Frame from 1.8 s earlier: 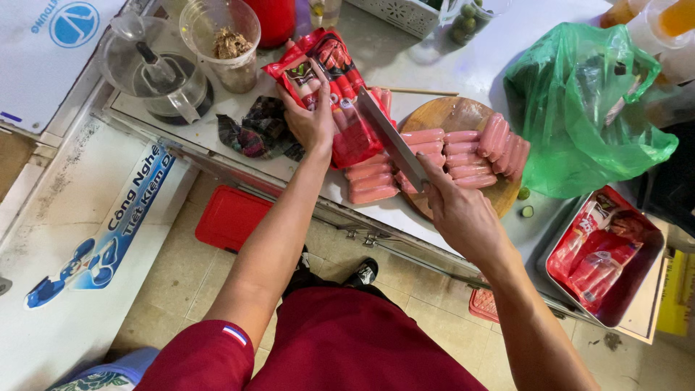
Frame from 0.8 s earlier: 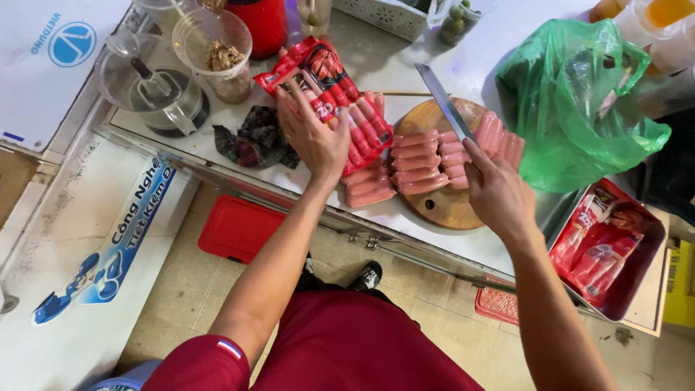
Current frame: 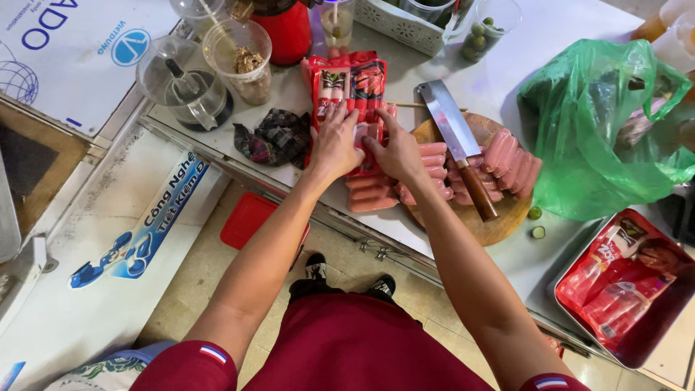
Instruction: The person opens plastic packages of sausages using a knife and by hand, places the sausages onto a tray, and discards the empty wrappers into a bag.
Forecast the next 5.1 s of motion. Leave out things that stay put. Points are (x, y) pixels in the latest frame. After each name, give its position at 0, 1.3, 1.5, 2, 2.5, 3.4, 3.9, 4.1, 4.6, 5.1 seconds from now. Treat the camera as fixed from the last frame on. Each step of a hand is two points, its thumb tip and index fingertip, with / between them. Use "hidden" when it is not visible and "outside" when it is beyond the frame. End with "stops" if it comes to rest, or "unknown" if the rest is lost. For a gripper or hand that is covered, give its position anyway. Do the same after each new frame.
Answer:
red plastic sausage package: (347, 103) (346, 106) (342, 106) (347, 112) (332, 110) (355, 127) (365, 108) (365, 116) (377, 138) (351, 136)
single pink sausage: hidden hidden hidden hidden hidden hidden hidden hidden (421, 97) (410, 61)
small cluster of pink sausages: hidden hidden hidden hidden hidden (365, 110) (374, 85) (381, 97) (384, 103) (394, 113)
left hand: (360, 150)/(354, 108) (359, 120)/(354, 113) (343, 125)/(332, 115) (343, 114)/(338, 101) (308, 93)/(304, 96) (312, 75)/(309, 80) (343, 96)/(347, 92) (349, 106)/(354, 106) (362, 161)/(371, 123) (356, 116)/(352, 100)
right hand: (365, 141)/(378, 108) (355, 123)/(373, 96) (359, 114)/(362, 103) (361, 116)/(359, 110) (391, 108)/(396, 104) (388, 121)/(400, 107) (405, 109)/(396, 103) (407, 98)/(395, 97) (411, 95)/(399, 96) (390, 132)/(407, 115)

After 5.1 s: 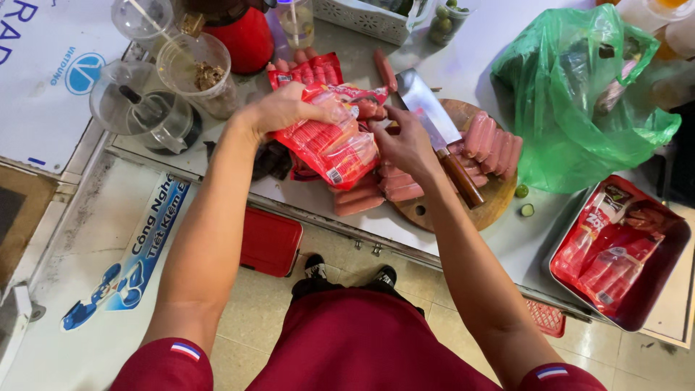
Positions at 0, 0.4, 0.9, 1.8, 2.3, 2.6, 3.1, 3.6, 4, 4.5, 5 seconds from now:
red plastic sausage package: (331, 136) (319, 133) (327, 110) (337, 108) (317, 90) (340, 79) (397, 65) (463, 83) stops
red plastic sausage package: (309, 78) (309, 78) (309, 78) (309, 78) (309, 78) (309, 78) (309, 78) (309, 78) (309, 78) (309, 78) (327, 122)
row of five pink sausages: hidden hidden hidden (314, 141) (320, 112) (329, 124) (252, 173) (269, 177) (278, 172) (353, 120) (371, 91)
left hand: (332, 116)/(326, 99) (335, 137)/(314, 118) (317, 115)/(316, 104) (304, 85)/(295, 76) (290, 37)/(287, 72) (355, 47)/(326, 65) (304, 91)/(285, 72) (263, 170)/(229, 161) (269, 171)/(264, 181) (314, 123)/(298, 114) (317, 121)/(311, 124)
right hand: (369, 125)/(384, 104) (365, 139)/(386, 109) (380, 108)/(376, 115) (362, 132)/(359, 130) (378, 123)/(378, 96) (357, 138)/(357, 113) (398, 97)/(403, 85) (465, 90)/(518, 76) (321, 166)/(324, 148) (380, 107)/(386, 91) (438, 158)/(455, 134)

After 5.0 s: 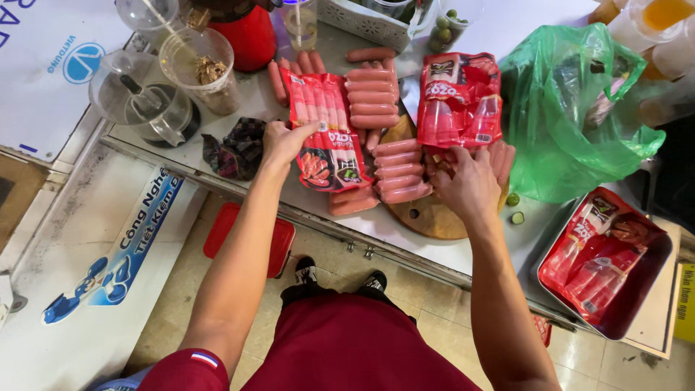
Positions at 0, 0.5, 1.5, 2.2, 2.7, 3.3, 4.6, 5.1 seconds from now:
cleaver with wooden handle: (412, 100) (432, 121) (390, 107) (383, 134) (525, 123) (580, 147) stops
red plastic sausage package: (327, 130) (360, 105) (369, 124) (373, 127) (398, 116) (436, 137) (448, 138) (434, 148)
left hand: (316, 124)/(310, 127) (343, 106)/(338, 102) (372, 102)/(354, 85) (378, 102)/(358, 95) (371, 118)/(335, 118) (402, 129)/(389, 119) (400, 125)/(391, 89) (375, 150)/(385, 135)
right hand: (434, 167)/(452, 144) (449, 176)/(457, 148) (422, 161)/(423, 126) (460, 201)/(457, 160) (512, 197)/(529, 168) (456, 142)/(463, 128) (430, 103)/(407, 112) (415, 105)/(405, 110)

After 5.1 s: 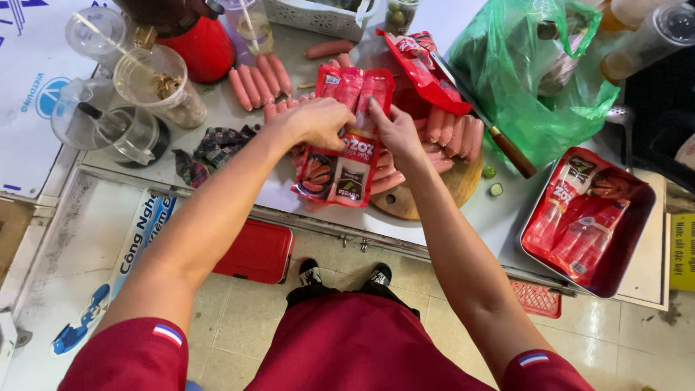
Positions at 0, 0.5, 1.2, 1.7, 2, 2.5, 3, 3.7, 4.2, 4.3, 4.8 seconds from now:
red plastic sausage package: (424, 73) (424, 73) (424, 73) (424, 73) (424, 73) (424, 73) (420, 78) (472, 180) (468, 197) (473, 196) (402, 206)
red plastic sausage package: (345, 136) (343, 144) (343, 112) (367, 128) (361, 95) (355, 112) (319, 63) (396, 152) (477, 200) (486, 203) (403, 217)
empty red sausage wrappers: (579, 215) (579, 215) (579, 215) (579, 215) (579, 215) (579, 215) (579, 215) (579, 215) (611, 231) (602, 230) (581, 197)
batch of pink sausages: hidden (339, 123) (297, 125) (293, 130) stops
left hand: (338, 148)/(347, 132) (316, 139)/(313, 128) (342, 62)/(338, 76) (310, 74)/(304, 91) (309, 68)/(332, 101) (302, 88)/(299, 107) (252, 50)/(268, 64) (322, 101)/(336, 84) (437, 165)/(437, 168) (451, 173)/(450, 175) (356, 201)/(359, 187)
right hand: (370, 98)/(364, 105) (359, 146)/(372, 138) (347, 164)/(350, 136) (402, 120)/(393, 111) (414, 93)/(397, 86) (399, 109)/(398, 119) (439, 87)/(448, 82) (480, 149)/(475, 122) (624, 241)/(648, 254) (615, 251)/(626, 260) (623, 221)/(617, 221)

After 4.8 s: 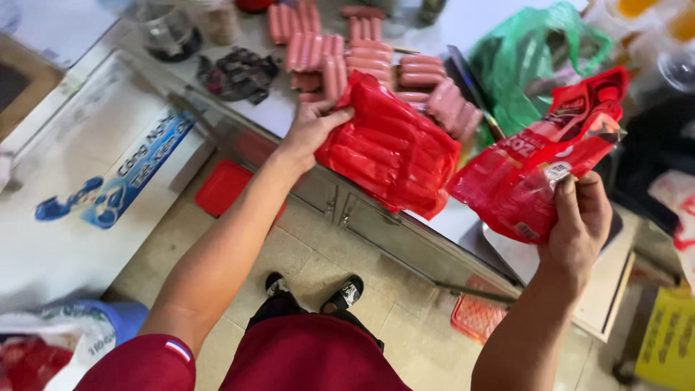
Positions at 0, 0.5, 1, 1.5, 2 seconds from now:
red plastic sausage package: (391, 150) (47, 306) outside outside outside
red plastic sausage package: (386, 143) (131, 257) outside (14, 378) outside
empty red sausage wrappers: (543, 157) (97, 206) outside outside outside
left hand: (350, 111)/(357, 103) (82, 215)/(97, 207) outside outside outside
right hand: (570, 177)/(565, 179) (131, 181)/(125, 176) outside outside outside

